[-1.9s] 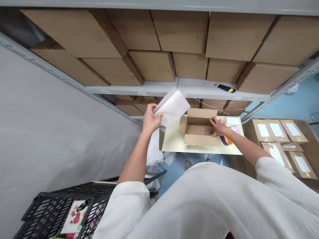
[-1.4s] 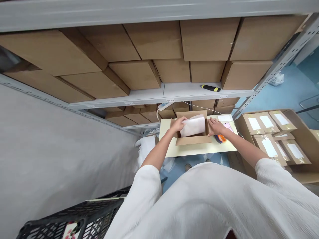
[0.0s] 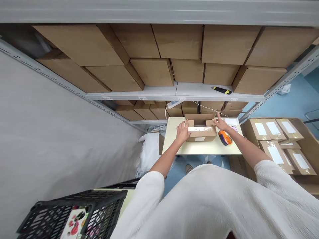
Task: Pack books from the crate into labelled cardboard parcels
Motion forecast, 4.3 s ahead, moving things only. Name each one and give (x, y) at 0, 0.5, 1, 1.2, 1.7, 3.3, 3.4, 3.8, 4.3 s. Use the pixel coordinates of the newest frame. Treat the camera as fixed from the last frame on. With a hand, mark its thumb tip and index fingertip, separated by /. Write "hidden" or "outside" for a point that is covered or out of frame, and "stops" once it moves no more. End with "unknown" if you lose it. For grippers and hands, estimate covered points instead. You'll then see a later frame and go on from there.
orange and blue tape dispenser: (225, 138) (225, 138) (224, 136) (224, 136) (226, 125) (208, 123) (207, 123) (203, 123) (202, 122)
left hand: (190, 132)/(188, 120) (191, 133)/(194, 125) (191, 133)/(194, 127) (191, 133)/(193, 127) (191, 132)/(193, 127) (200, 120)/(197, 118) (201, 121)/(197, 118) (194, 123)/(189, 119) (181, 125)/(175, 122)
right hand: (212, 120)/(217, 112) (213, 128)/(212, 126) (223, 137)/(224, 138) (222, 139)/(224, 140) (228, 129)/(228, 129) (208, 130)/(210, 125) (208, 130)/(210, 125) (205, 129)/(207, 125) (206, 128)/(207, 123)

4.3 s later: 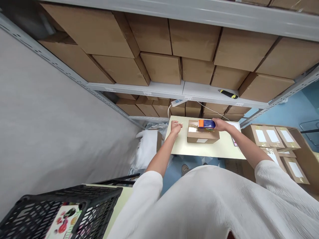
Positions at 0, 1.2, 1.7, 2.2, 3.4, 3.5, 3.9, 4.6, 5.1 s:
orange and blue tape dispenser: (206, 123) (205, 125) (204, 126) (225, 127) (222, 132) (221, 133) (229, 119) (206, 91) (207, 90)
left hand: (184, 125)/(179, 121) (187, 129)/(187, 125) (193, 134)/(193, 120) (192, 133)/(193, 121) (193, 134)/(193, 122) (193, 134)/(193, 122) (193, 134)/(194, 123) stops
right hand: (209, 130)/(211, 125) (208, 130)/(210, 126) (211, 131)/(210, 126) (232, 132)/(230, 128) (226, 136)/(223, 130) (225, 137)/(223, 131) (227, 124)/(232, 121) (211, 94)/(210, 89) (217, 108)/(216, 100)

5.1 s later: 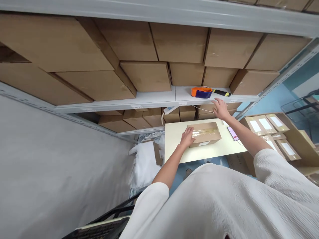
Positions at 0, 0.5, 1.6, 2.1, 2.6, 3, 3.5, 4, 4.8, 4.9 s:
white shipping label: (229, 121) (229, 121) (229, 121) (228, 119) (232, 116) (231, 116) (231, 118) (228, 117) (221, 119) (222, 119)
left hand: (195, 139)/(195, 128) (208, 133)/(209, 125) (228, 129)/(228, 125) (229, 128)/(229, 125) (231, 120)/(231, 117) (231, 120)/(228, 117) (227, 121)/(227, 117) (222, 120)/(223, 117) (217, 117)/(216, 113) (217, 117)/(215, 112)
right hand: (214, 109)/(212, 101) (235, 124)/(233, 122) (233, 125)/(232, 121) (234, 122)/(232, 121) (235, 120)/(232, 118) (233, 119)/(230, 118) (233, 119)/(231, 118) (236, 121)/(232, 121) (229, 123)/(227, 121) (226, 124)/(225, 119)

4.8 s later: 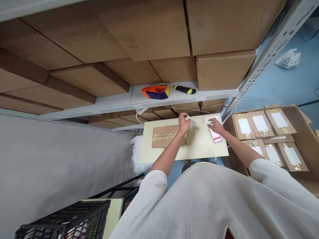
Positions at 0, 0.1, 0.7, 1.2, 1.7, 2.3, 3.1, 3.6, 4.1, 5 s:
small cardboard parcel box: (169, 136) (169, 136) (169, 136) (169, 136) (170, 138) (169, 139) (170, 139) (195, 146) (240, 172) (305, 170)
white shipping label: (192, 122) (192, 123) (170, 132) (167, 135) (168, 136) (166, 139) (169, 139) (195, 147) (243, 174) (310, 171)
left hand: (188, 120)/(186, 115) (186, 120)/(183, 114) (159, 132)/(159, 128) (159, 138)/(158, 133) (160, 139)/(159, 132) (161, 142)/(166, 137) (164, 146)/(160, 136) (187, 151)/(185, 138) (229, 173)/(230, 157) (284, 161)/(296, 151)
right hand: (207, 125)/(207, 121) (199, 128)/(200, 120) (179, 129)/(180, 129) (177, 133)/(178, 127) (178, 134)/(177, 127) (173, 137)/(171, 132) (180, 143)/(187, 134) (206, 156)/(215, 148) (250, 187)/(264, 181) (307, 189)/outside

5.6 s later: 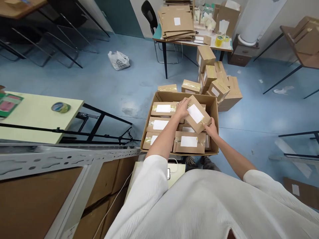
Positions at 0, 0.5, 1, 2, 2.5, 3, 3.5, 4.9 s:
small cardboard parcel box: (196, 114) (193, 117) (186, 117) (190, 117) (190, 117) (190, 117) (190, 117) hidden
white shipping label: (195, 114) (193, 116) (186, 116) (190, 117) (190, 117) (190, 117) (190, 117) hidden
left hand: (188, 112)/(192, 98) (195, 113)/(197, 103) (188, 124)/(189, 115) (184, 135)/(185, 127) (193, 146)/(189, 137) (189, 183)/(180, 176) outside outside
right hand: (203, 123)/(208, 116) (198, 129)/(200, 131) (189, 128)/(190, 121) (198, 131)/(197, 128) (200, 135)/(196, 133) (190, 164)/(185, 164) outside outside

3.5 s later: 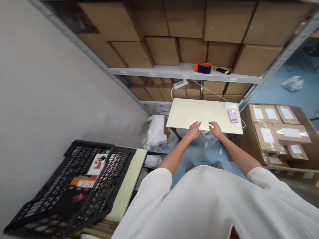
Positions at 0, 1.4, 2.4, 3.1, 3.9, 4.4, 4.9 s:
white illustrated book: (98, 164) (98, 164) (105, 166) (79, 156) (160, 120) (182, 117) (182, 113)
left hand: (199, 130)/(201, 123) (85, 179)/(82, 172) (105, 179)/(109, 172) (71, 172)/(66, 165) (153, 128)/(153, 121) (176, 121)/(178, 117) (176, 115)/(179, 112)
right hand: (209, 126)/(207, 124) (89, 165)/(86, 165) (109, 159)/(108, 156) (78, 150)/(81, 148) (165, 117)/(165, 117) (187, 116)/(187, 115) (186, 116)/(186, 115)

